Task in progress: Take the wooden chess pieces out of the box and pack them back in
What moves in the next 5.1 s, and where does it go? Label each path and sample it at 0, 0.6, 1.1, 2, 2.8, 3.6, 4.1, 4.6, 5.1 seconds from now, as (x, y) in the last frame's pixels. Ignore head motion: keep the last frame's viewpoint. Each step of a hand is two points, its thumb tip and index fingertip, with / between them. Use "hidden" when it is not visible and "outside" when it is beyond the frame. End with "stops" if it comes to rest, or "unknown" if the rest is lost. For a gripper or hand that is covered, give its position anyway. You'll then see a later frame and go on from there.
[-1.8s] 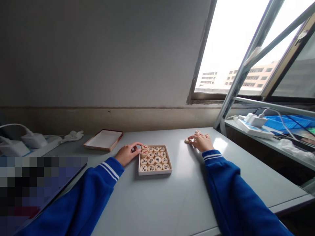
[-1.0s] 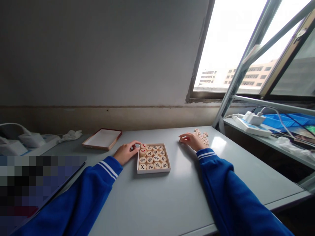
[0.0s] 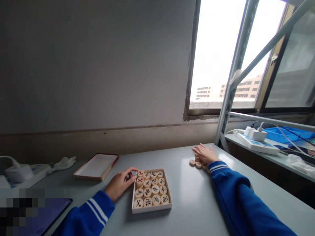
wooden chess piece, red character: (140, 173) (140, 173) (140, 173) (140, 173) (140, 174) (148, 177) (149, 174) (187, 166) (189, 169)
right hand: (196, 151)/(191, 149) (193, 155)/(192, 152) (186, 160)/(190, 164) (138, 191)/(138, 183) (170, 165)/(165, 158) (159, 169)/(156, 162) (152, 176)/(149, 173) (189, 166)/(185, 165) (160, 178)/(158, 174)

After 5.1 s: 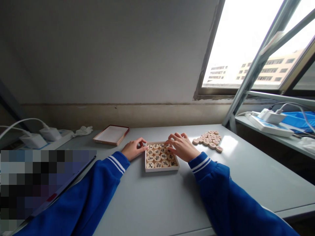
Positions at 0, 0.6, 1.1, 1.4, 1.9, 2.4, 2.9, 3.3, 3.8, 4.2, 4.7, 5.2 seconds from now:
wooden chess piece, black character: (168, 146) (167, 147) (178, 139) (177, 141) (181, 143) (190, 137) (195, 141) (195, 141) (194, 139) hidden hidden hidden
wooden chess piece, black character: (168, 152) (168, 152) (168, 152) (168, 152) (168, 152) (168, 152) (168, 152) (168, 152) (168, 152) (168, 152) (167, 152) (170, 142)
right hand: (167, 147)/(166, 144) (166, 148)/(166, 146) (178, 140)/(176, 138) (177, 141)/(176, 140) (179, 141)/(180, 140) (190, 138)/(188, 134) (197, 128)/(196, 129) (197, 135)/(197, 134) (195, 134)/(195, 136) (184, 136)/(182, 135) (166, 152)/(166, 147) (169, 142)/(170, 139)

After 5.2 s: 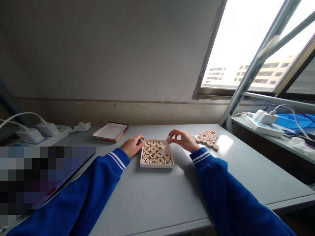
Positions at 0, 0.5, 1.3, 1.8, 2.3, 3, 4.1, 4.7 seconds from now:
wooden chess piece, black character: (169, 140) (197, 135) hidden hidden hidden hidden hidden hidden
wooden chess piece, black character: (167, 156) (167, 156) (167, 153) (170, 145) (197, 133) hidden hidden hidden
wooden chess piece, black character: (168, 162) (168, 162) (168, 162) (168, 162) (168, 162) (168, 161) (203, 130) hidden
right hand: (168, 139)/(169, 137) (196, 133)/(197, 134) (165, 153)/(167, 151) (169, 144)/(170, 142) (197, 131)/(199, 133) (168, 164)/(166, 161) (200, 128)/(201, 130) (164, 147)/(160, 143)

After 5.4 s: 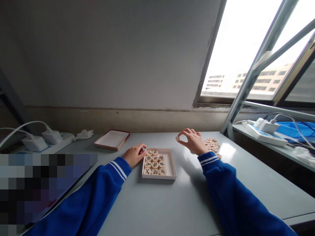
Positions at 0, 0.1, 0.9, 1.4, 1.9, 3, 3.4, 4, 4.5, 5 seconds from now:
wooden chess piece, black character: (178, 138) (185, 140) (189, 143) (189, 143) hidden hidden hidden hidden hidden hidden
wooden chess piece, black character: (161, 158) (161, 158) (162, 158) (164, 155) (194, 139) hidden hidden hidden hidden hidden
wooden chess piece, black character: (161, 165) (161, 165) (161, 165) (161, 165) (161, 165) (161, 167) (160, 166) (194, 133) (193, 139) hidden
right hand: (178, 139)/(179, 137) (185, 140)/(186, 140) (161, 159)/(156, 158) (164, 157)/(161, 154) (193, 138)/(192, 137) (164, 172)/(160, 165) (162, 171)/(160, 163) (193, 133)/(194, 133) (192, 138)/(191, 139) (164, 157)/(159, 154)

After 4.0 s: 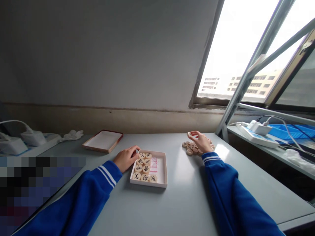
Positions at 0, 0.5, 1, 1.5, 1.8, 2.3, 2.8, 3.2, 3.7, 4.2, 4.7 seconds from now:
wooden chess piece, black character: (153, 178) (153, 178) (153, 178) (151, 178) (175, 134) (198, 139) hidden hidden hidden hidden hidden
wooden chess piece, black character: (148, 155) (148, 155) (148, 155) (148, 155) (148, 155) (148, 155) (148, 155) (148, 155) (147, 156) (159, 154) (196, 151)
right hand: (188, 135)/(190, 134) (188, 139)/(186, 140) (158, 160)/(153, 156) (157, 183)/(148, 180) (175, 135)/(173, 133) (197, 137)/(196, 138) (194, 134)/(192, 133) (151, 166)/(143, 160) (153, 162)/(145, 155) (159, 156)/(160, 152) (196, 155)/(194, 152)

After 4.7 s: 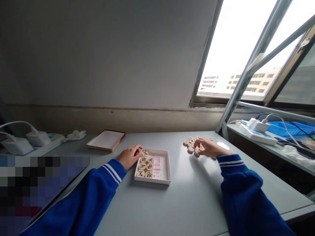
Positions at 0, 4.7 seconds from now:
right hand: (198, 153)/(195, 150) (176, 149)/(177, 146)

